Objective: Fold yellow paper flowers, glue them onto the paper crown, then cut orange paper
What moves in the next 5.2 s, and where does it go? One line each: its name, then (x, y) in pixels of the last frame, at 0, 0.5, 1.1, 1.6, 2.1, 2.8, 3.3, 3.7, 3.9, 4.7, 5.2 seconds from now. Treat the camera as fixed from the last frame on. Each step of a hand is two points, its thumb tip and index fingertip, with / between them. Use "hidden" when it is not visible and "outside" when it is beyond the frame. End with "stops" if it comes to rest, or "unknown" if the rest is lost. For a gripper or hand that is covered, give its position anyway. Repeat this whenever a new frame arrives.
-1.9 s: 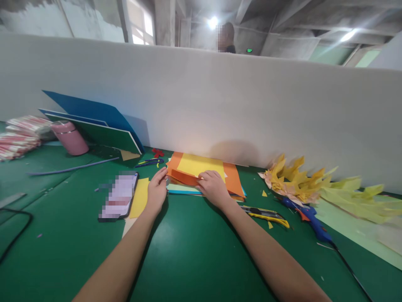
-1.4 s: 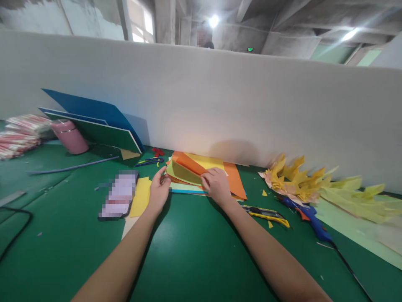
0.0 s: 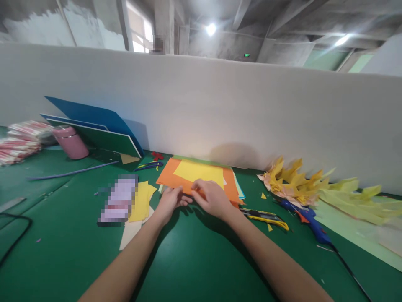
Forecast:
orange paper sheets: (199, 180) (198, 195) (194, 238) (194, 249) (205, 262) stops
left hand: (186, 187)/(185, 189) (182, 198)/(177, 198) (164, 233)/(157, 231) (159, 256)/(148, 228) unknown
right hand: (193, 191)/(192, 191) (202, 190)/(196, 181) (209, 190)/(204, 183) (218, 198)/(211, 194) (218, 197)/(215, 185) (221, 190)/(216, 195) (214, 197)/(209, 196) (215, 197)/(207, 195) (215, 197)/(208, 196) (212, 195)/(212, 197) (211, 195)/(212, 194)

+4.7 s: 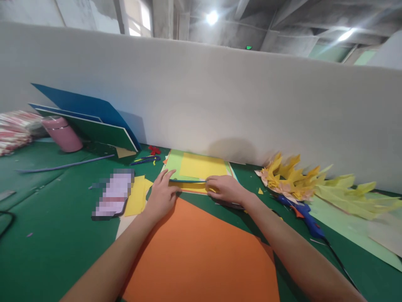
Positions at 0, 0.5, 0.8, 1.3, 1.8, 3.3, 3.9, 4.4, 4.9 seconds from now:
left hand: (175, 189)/(181, 193) (174, 189)/(181, 193) (174, 190)/(182, 186) (170, 188)/(180, 182) (167, 189)/(180, 180) (172, 188)/(180, 181) (176, 186)/(181, 181) (178, 187)/(181, 180) (176, 184)/(182, 179)
right hand: (209, 190)/(208, 192) (208, 190)/(208, 189) (208, 188)/(207, 189) (198, 189)/(200, 189) (196, 188)/(199, 190) (195, 185)/(197, 189) (194, 184)/(196, 188) (194, 184)/(196, 188) (193, 187)/(197, 190)

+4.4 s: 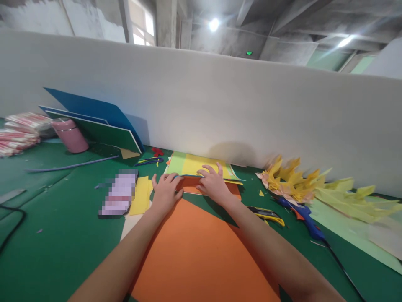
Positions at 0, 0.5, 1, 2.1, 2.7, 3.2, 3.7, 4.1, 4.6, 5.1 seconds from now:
left hand: (181, 188)/(184, 181) (179, 185)/(184, 180) (178, 185)/(185, 181) (183, 188)/(185, 180) (182, 188)/(185, 180) (176, 184)/(184, 178) (174, 183)/(185, 179) (179, 182)/(185, 180) stops

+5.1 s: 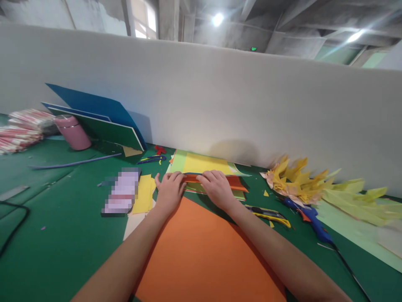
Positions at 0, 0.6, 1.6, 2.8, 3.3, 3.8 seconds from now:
orange paper sheets: (214, 182) (217, 179) (207, 257) stops
left hand: (183, 181)/(186, 179) (182, 186)/(187, 180) (169, 191)/(185, 182) (177, 181)/(181, 185) (178, 184)/(185, 187) (176, 189)/(186, 178)
right hand: (201, 181)/(199, 182) (205, 180)/(201, 184) (210, 249)/(209, 247) (210, 182)/(205, 181) (211, 183)/(207, 183) (212, 186)/(207, 186)

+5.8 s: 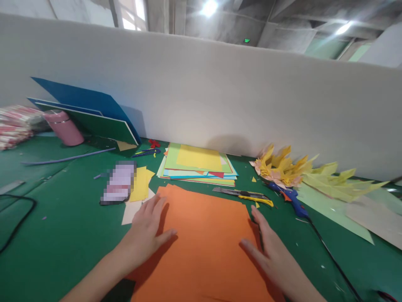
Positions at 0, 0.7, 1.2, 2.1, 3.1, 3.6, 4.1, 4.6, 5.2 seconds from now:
orange paper sheets: (202, 247) (202, 254) (197, 252) (192, 221) (199, 160) (194, 165) stops
single orange paper sheet: (204, 247) (203, 254) (196, 252) (192, 215) (199, 157) (194, 161) (194, 163) stops
left hand: (173, 227)/(168, 201) (173, 247)/(174, 205) (178, 261)/(175, 204) (161, 195)/(156, 187) (169, 159)/(164, 151) (167, 162)/(169, 159) (168, 166)/(167, 162) (180, 171)/(182, 164) (209, 183)/(210, 187)
right hand: (242, 237)/(249, 209) (233, 228)/(235, 201) (201, 246)/(196, 209) (234, 192)/(229, 183) (228, 157)/(229, 154) (222, 184)/(220, 188) (220, 184)/(219, 191) (217, 186)/(221, 191) (220, 182)/(217, 188)

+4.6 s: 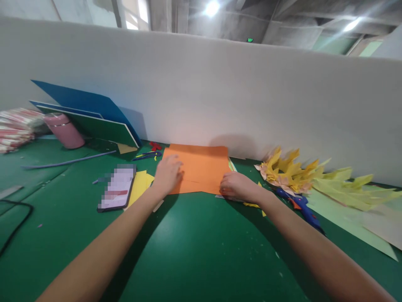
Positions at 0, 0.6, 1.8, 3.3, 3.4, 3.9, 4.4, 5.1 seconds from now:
single orange paper sheet: (197, 168) (196, 169) (197, 169) (186, 211) (190, 214) (193, 207) (190, 228) (186, 214)
left hand: (181, 175)/(183, 168) (212, 189)/(212, 192) (211, 195)/(215, 198) (168, 204)/(171, 194) (168, 207)/(172, 192) (169, 203)/(164, 182) (170, 213)/(172, 209) (177, 203)/(176, 203)
right hand: (221, 192)/(224, 197) (223, 187)/(221, 193) (221, 185)/(217, 186) (214, 209)/(206, 196) (215, 210)/(206, 202) (217, 203)/(214, 201) (217, 199)/(213, 200) (232, 181)/(224, 174)

